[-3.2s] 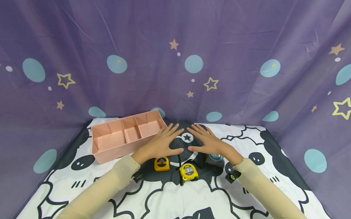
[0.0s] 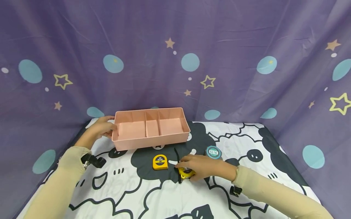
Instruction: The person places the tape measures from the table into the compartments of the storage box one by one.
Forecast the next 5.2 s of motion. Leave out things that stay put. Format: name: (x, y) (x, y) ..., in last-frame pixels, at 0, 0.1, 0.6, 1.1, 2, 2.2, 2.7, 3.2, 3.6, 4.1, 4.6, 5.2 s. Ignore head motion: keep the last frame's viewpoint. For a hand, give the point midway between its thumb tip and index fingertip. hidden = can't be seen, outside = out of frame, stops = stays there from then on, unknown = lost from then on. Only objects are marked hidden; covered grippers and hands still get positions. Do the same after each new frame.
pink storage box: (151, 128) (154, 129) (162, 128) (171, 128) (183, 129) stops
yellow tape measure with black strap: (187, 172) (187, 172) (187, 172) (186, 172) (186, 172) (186, 172) (185, 173) (185, 173) (185, 172) (183, 169) (182, 168) (181, 167)
left hand: (112, 124) (116, 123) (125, 121) (135, 120) (148, 121) stops

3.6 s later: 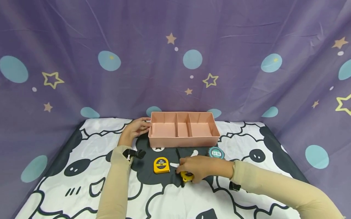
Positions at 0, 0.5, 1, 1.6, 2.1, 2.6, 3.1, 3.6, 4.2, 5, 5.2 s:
yellow tape measure with black strap: (188, 176) (186, 173) (185, 171) (183, 170) (182, 166) (183, 162) (182, 160) (182, 157) (182, 151) (184, 136) (184, 133)
right hand: (181, 178) (180, 176) (179, 174) (178, 174) (176, 171) (177, 168) (176, 164) (176, 161) (174, 155) (175, 141) (176, 137)

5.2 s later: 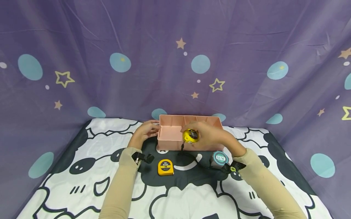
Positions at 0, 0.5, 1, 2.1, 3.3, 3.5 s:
yellow tape measure with black strap: (191, 136) (191, 130) (192, 122) (191, 107) stops
right hand: (183, 139) (184, 134) (184, 126) (183, 111) stops

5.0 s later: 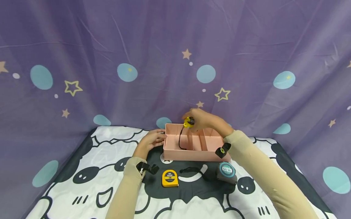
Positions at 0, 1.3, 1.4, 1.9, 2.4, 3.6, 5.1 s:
yellow tape measure with black strap: (189, 122) (184, 123) (184, 122) (183, 122) (181, 123) (183, 124) (181, 128)
right hand: (183, 126) (177, 126) (177, 125) (176, 125) (174, 126) (177, 127) (176, 132)

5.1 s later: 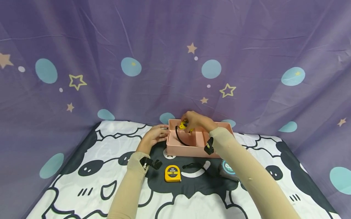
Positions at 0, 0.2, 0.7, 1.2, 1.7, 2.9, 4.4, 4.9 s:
yellow tape measure with black strap: (185, 125) (185, 126) (185, 127) (185, 127) (185, 127) (181, 128) (181, 132) (180, 134)
right hand: (180, 128) (180, 129) (180, 130) (180, 130) (180, 130) (176, 131) (174, 133) (174, 135)

